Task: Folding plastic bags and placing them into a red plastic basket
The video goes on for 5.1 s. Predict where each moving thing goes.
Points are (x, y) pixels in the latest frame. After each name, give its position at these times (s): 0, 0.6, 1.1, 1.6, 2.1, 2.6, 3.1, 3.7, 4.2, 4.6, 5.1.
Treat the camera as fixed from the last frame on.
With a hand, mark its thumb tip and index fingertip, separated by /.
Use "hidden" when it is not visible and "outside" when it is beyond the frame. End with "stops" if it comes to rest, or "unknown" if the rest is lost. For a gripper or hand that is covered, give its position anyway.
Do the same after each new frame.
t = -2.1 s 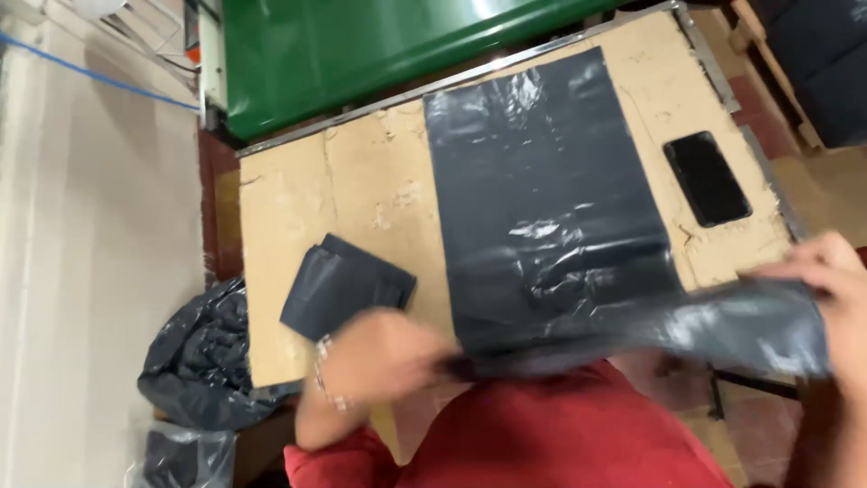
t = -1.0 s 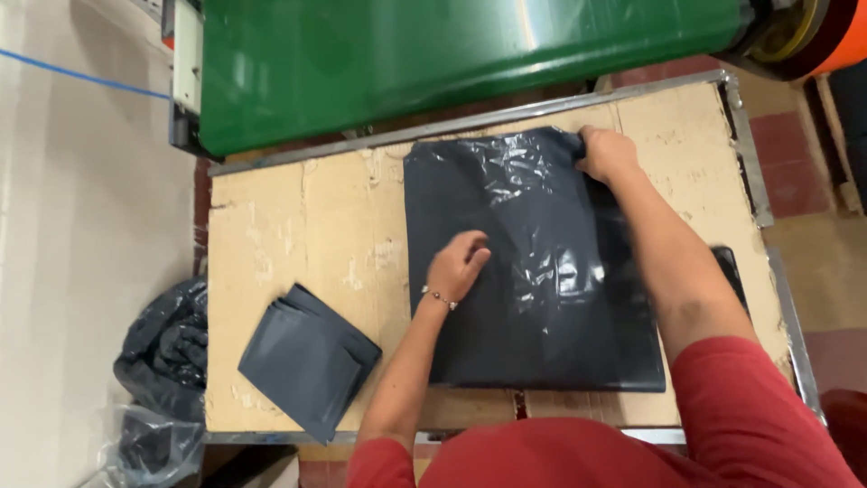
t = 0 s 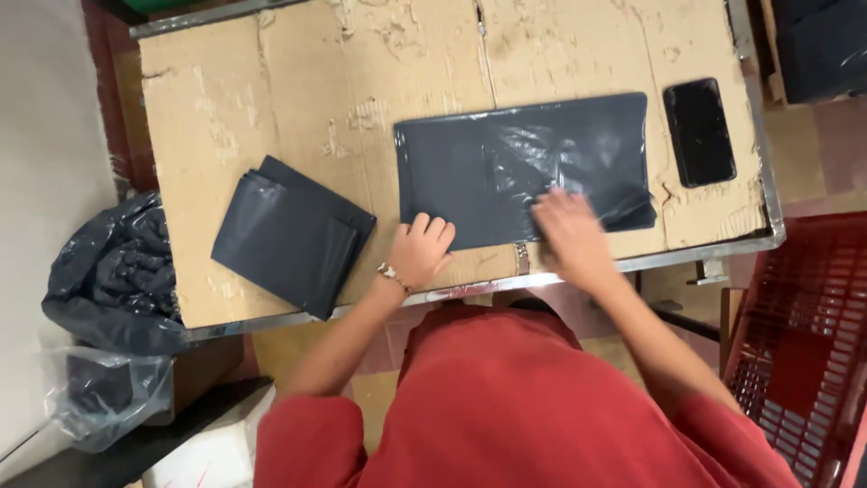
black plastic bag: (293, 236) (293, 236) (293, 236) (293, 236) (318, 233) (293, 287) hidden hidden hidden hidden hidden
black plastic bag: (523, 169) (562, 186) (577, 181) (493, 197) (454, 241) (269, 224) (265, 226) (338, 271) outside outside outside
left hand: (457, 252)/(448, 227) (509, 140)/(508, 179) (534, 149)/(514, 140) (356, 180)/(342, 172) (265, 205)/(254, 203) (220, 224)/(220, 207) (258, 220)/(219, 196) (303, 252)/(298, 237) (489, 260)/(489, 242) (499, 258)/(499, 246) (447, 250)/(448, 241)
right hand: (548, 251)/(538, 208) (573, 260)/(561, 260) (618, 238)/(623, 231) (551, 186)/(556, 173) (509, 228)/(518, 221) (329, 215)/(355, 202) (305, 304)/(284, 265) (363, 272)/(377, 206) outside/(865, 341) outside/(866, 337) outside

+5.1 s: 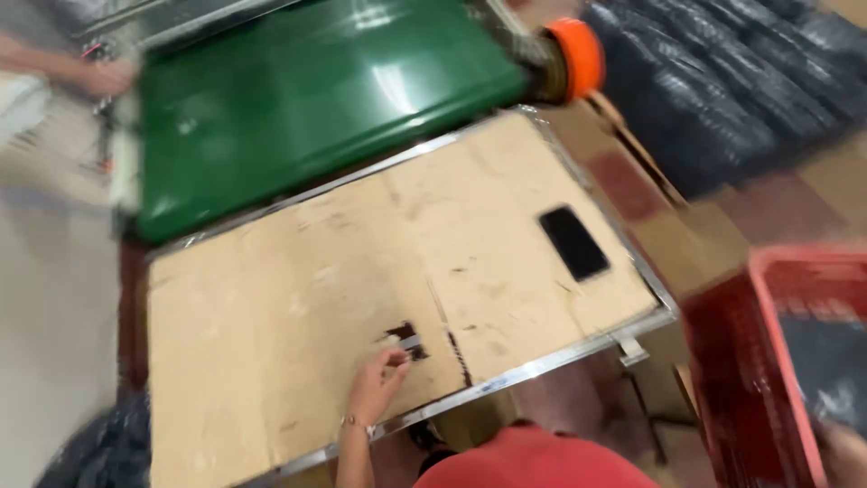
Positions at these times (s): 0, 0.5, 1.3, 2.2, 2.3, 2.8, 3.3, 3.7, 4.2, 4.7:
black plastic bag: hidden (137, 51) (173, 144) (165, 386) (135, 417) (208, 306) (214, 312) (212, 343) (214, 324) (220, 323)
black plastic bag: hidden (270, 7) (332, 80) (419, 196) stops
left hand: (406, 365)/(408, 358) (272, 271)/(273, 268) (229, 239)/(249, 237) outside outside (157, 355)/(128, 351) (188, 386)/(186, 389) (211, 444)/(200, 449) (294, 353)/(272, 323) (194, 322)/(249, 310)
right hand: (805, 303)/(802, 307) (625, 200)/(626, 191) (397, 157)/(401, 163) (338, 431)/(343, 430) (345, 473)/(356, 460) (332, 245)/(345, 238) (360, 299)/(372, 292) (392, 347)/(400, 335) (286, 274)/(276, 252) (294, 250)/(291, 243)

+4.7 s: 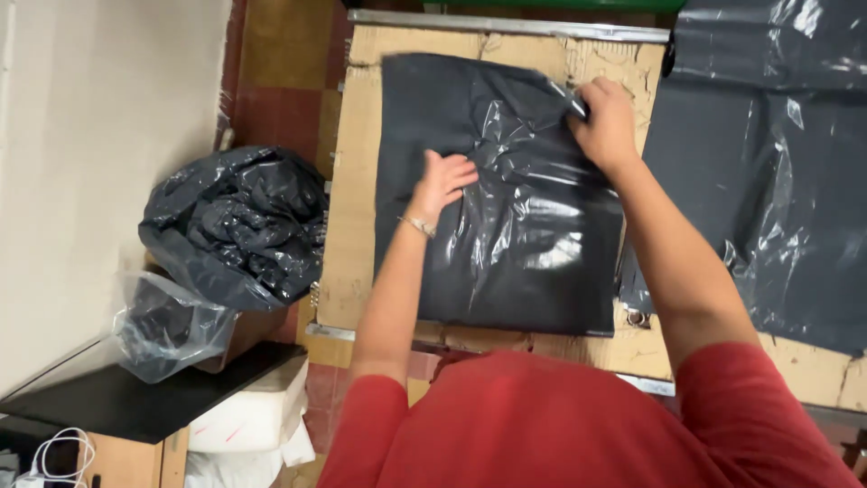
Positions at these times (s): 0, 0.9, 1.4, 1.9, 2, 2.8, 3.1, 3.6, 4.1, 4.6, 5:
black plastic bag: (499, 197) (491, 267) (501, 271) (525, 276) (536, 274) (448, 273) stops
black plastic bag: (765, 163) (765, 163) (765, 163) (765, 163) (765, 163) (783, 204) (816, 205) outside (849, 284) (712, 189) (730, 181)
left hand: (424, 152)/(466, 157) (487, 248)/(489, 211) (423, 339)/(414, 337) (452, 239)/(453, 252) (460, 248)/(452, 247) (669, 308)/(701, 275) (668, 275)/(693, 267) (760, 444)/(785, 454) (729, 221)/(712, 210) (578, 231)/(569, 223) (636, 234)/(627, 208)
right hand: (574, 119)/(581, 109) (463, 268)/(479, 218) (455, 367)/(455, 312) (557, 335)/(547, 334) (568, 323)/(553, 318) (711, 319)/(750, 286) (738, 340)/(799, 301) outside outside (866, 82)/outside (827, 98)/outside

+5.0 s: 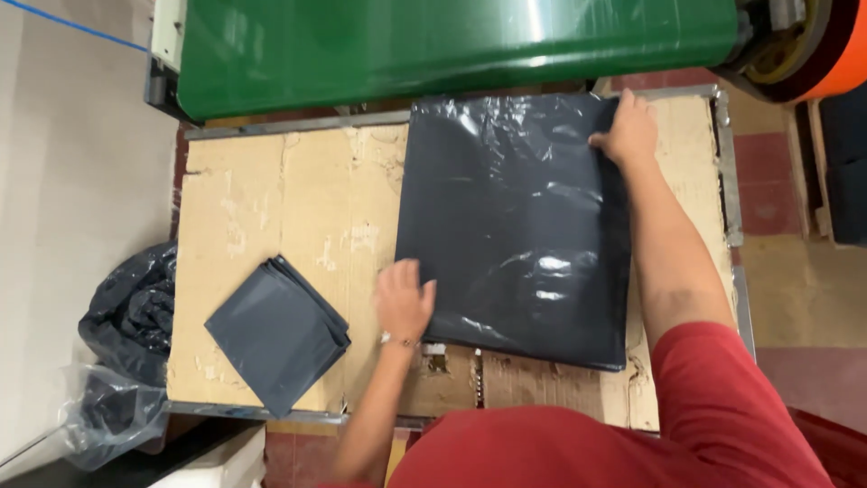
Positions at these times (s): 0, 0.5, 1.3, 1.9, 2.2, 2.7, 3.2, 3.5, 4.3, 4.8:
black plastic bag: (278, 335) (278, 335) (278, 335) (278, 335) (278, 335) (278, 335) (261, 289) hidden hidden hidden
black plastic bag: (518, 228) (506, 301) (502, 324) (541, 342) (533, 341) (512, 387) (245, 371) (259, 369) outside outside
left hand: (432, 287)/(416, 266) (393, 215)/(430, 223) (437, 358)/(432, 358) (475, 277)/(479, 293) (479, 299)/(459, 296) (406, 421)/(389, 397) (249, 310)/(237, 303) (273, 303)/(260, 277) outside outside
right hand: (590, 143)/(624, 101) (607, 313)/(612, 310) (467, 382)/(463, 342) (590, 387)/(582, 386) (589, 362)/(584, 360) (506, 356)/(519, 349) (319, 367)/(334, 363) (336, 369)/(364, 346) outside outside

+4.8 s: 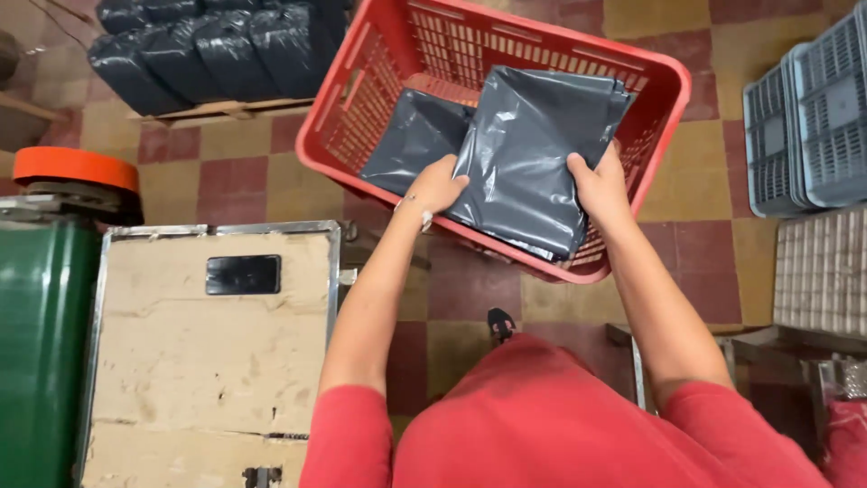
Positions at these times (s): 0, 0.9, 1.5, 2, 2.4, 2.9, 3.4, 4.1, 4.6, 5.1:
black plastic bag: (539, 160) (554, 186) (536, 191) (498, 208) hidden hidden hidden hidden hidden hidden
black plastic bag: hidden hidden hidden hidden hidden outside outside outside outside (37, 395)
left hand: (466, 181)/(458, 170) (497, 230)/(492, 219) (548, 262)/(533, 249) (405, 401)/(410, 391) outside outside outside outside outside outside
right hand: (568, 153)/(580, 136) (528, 196)/(537, 162) (516, 185)/(510, 156) (437, 232)/(420, 210) (242, 455)/(225, 437) (257, 457)/(235, 429) (239, 446)/(231, 417) (145, 420)/(146, 413) (65, 379)/(81, 387) (120, 440)/(136, 449)

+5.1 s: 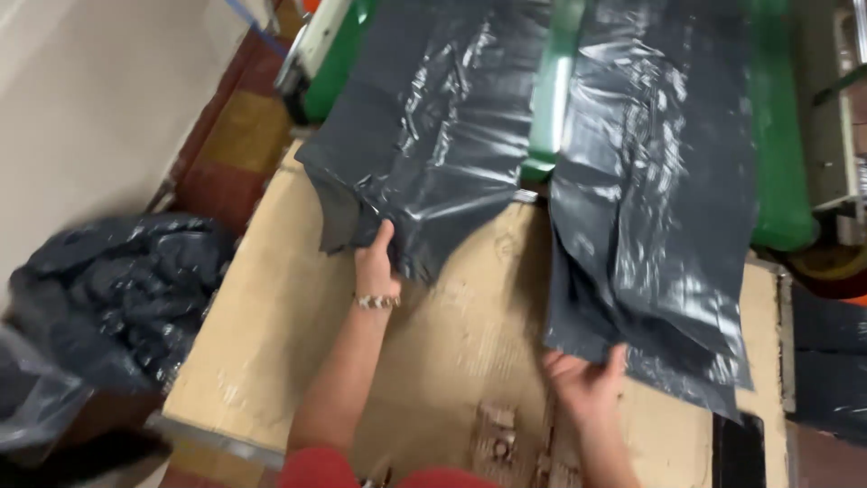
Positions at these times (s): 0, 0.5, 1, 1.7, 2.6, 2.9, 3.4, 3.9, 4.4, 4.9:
black plastic bag: (427, 129) (336, 318) (326, 341) (321, 346) outside (306, 373) (366, 291) (359, 270) (373, 272) (312, 354)
black plastic bag: (653, 203) (641, 307) stops
left hand: (391, 217)/(391, 223) (252, 408)/(246, 407) (280, 325)/(266, 323) (259, 376)/(248, 353) outside (207, 273)/(230, 251) (302, 257)/(288, 249) (386, 310)/(378, 271) (349, 266)/(368, 260) (287, 279)/(286, 272)
right hand: (619, 333)/(586, 323) (468, 370)/(483, 360) (445, 398)/(475, 380) (434, 391)/(448, 369) outside (498, 361)/(496, 347) (480, 244)/(488, 240) (461, 236)/(496, 221) (441, 228)/(454, 211) (441, 394)/(434, 394)

